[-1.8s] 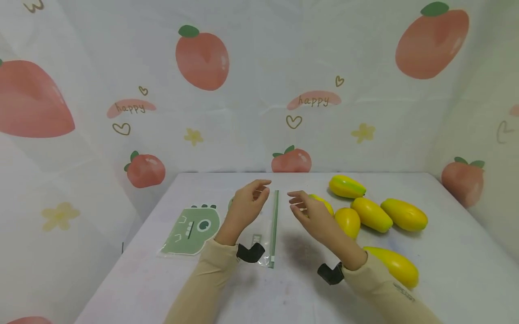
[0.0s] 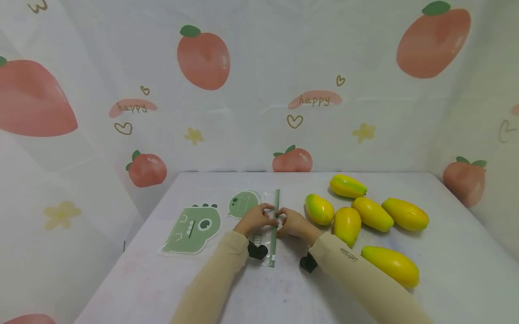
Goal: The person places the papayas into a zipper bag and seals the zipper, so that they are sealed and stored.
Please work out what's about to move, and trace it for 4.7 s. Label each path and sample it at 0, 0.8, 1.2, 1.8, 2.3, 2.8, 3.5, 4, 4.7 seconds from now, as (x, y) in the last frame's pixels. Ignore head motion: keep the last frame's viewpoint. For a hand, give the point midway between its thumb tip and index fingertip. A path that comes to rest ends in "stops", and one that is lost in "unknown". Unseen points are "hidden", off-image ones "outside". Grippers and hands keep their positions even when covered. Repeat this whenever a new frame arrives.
clear zipper bag with green dinosaur print: (221, 228) (221, 226) (221, 226) (221, 226) (221, 227) (225, 228) (236, 230) (244, 232) (235, 231)
left hand: (274, 217) (272, 218) (269, 215) (266, 221) (266, 222) (269, 210) (247, 205) (238, 199) (267, 203)
right hand: (274, 227) (273, 227) (272, 226) (272, 227) (271, 227) (272, 219) (282, 209) (289, 207) (282, 206)

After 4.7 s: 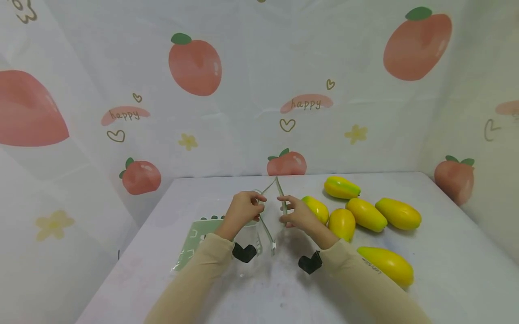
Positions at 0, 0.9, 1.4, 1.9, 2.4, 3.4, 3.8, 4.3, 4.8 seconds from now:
yellow papaya: (387, 265) (387, 265) (387, 265) (387, 265) (387, 265) (387, 265) (382, 272) (379, 273) (371, 266)
right hand: (276, 209) (278, 209) (293, 200) (330, 192) (373, 204) (383, 253) (380, 263) (376, 267) (368, 262)

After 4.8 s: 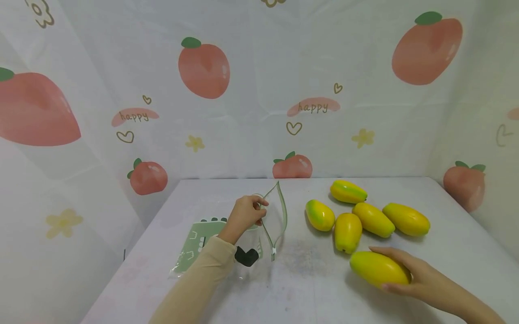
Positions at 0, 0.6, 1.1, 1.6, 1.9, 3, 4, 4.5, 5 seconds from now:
yellow papaya: (380, 270) (360, 253) (345, 240) (327, 231) (313, 231) (294, 226) (288, 222) (285, 222) (281, 225)
right hand: (375, 267) (355, 252) (340, 239) (322, 231) (308, 230) (289, 225) (286, 222) (286, 220) (281, 222)

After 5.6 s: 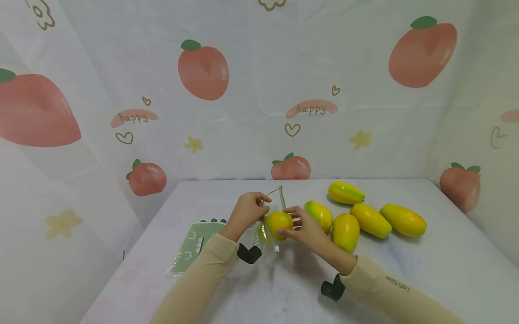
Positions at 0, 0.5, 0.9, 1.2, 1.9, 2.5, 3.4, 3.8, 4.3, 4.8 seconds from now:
right hand: (279, 223) (275, 223) (274, 224) (275, 224) (285, 221) (330, 198) (347, 222) (345, 224) (343, 228) (346, 224)

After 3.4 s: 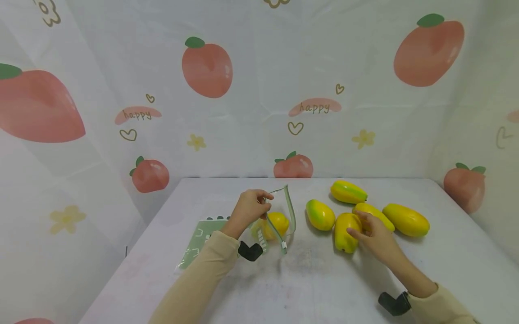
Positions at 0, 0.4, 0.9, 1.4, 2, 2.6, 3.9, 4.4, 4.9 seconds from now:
yellow papaya: (348, 232) (349, 233) (349, 234) (351, 231) (353, 218) (338, 209) (301, 227) (295, 230) (289, 230)
right hand: (350, 221) (347, 223) (345, 227) (348, 224) (350, 211) (336, 203) (297, 222) (290, 225) (286, 227)

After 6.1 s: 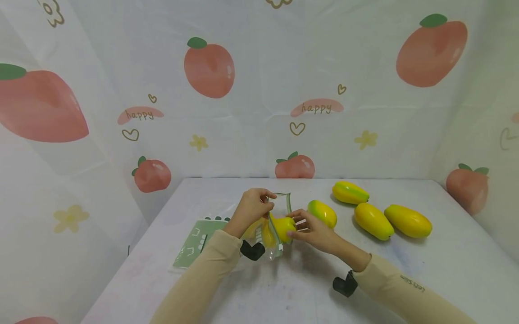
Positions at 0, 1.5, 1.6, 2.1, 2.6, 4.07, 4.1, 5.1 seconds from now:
yellow papaya: (278, 230) (267, 230) stops
yellow papaya with green patch: (323, 214) (323, 214) (323, 214) (323, 214) (323, 214) (321, 215) (321, 215) (318, 202)
right hand: (284, 226) (285, 228) (288, 225) (307, 204) (318, 201) (317, 212) (317, 212) (314, 201)

